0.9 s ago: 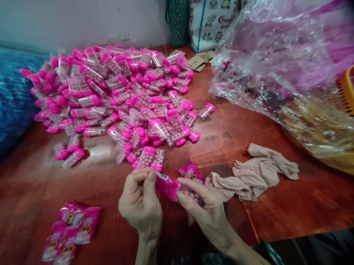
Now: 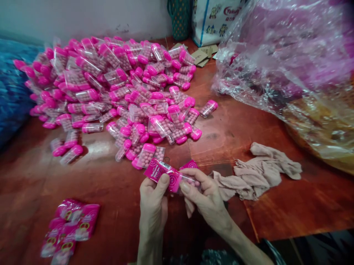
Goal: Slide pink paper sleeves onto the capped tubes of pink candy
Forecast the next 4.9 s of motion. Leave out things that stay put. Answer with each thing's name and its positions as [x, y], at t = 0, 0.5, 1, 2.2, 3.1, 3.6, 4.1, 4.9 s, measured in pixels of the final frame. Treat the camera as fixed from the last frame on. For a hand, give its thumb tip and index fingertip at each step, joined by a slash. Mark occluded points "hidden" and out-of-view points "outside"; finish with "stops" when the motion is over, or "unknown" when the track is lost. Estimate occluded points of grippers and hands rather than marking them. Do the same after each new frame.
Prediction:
pink printed sleeve: [163, 176] [159, 176] [165, 169] [162, 176] [150, 171] [165, 187] [164, 181] [164, 186]
clear candy tube with pink cap: [185, 183] [183, 186] [187, 182] [181, 187] [192, 178] hidden hidden hidden
left hand: [168, 173]/[169, 175] [165, 174]/[166, 179] [176, 176]/[179, 178] [155, 170]/[161, 170] [142, 169]/[144, 163] [146, 176]/[153, 176] [155, 172]/[159, 172] [155, 186]/[161, 181]
right hand: [183, 183]/[179, 174] [179, 189]/[175, 186] [182, 185]/[181, 179] [180, 189]/[176, 193] [196, 186]/[192, 172] [178, 190]/[162, 182] [175, 174]/[163, 177] [177, 179]/[164, 180]

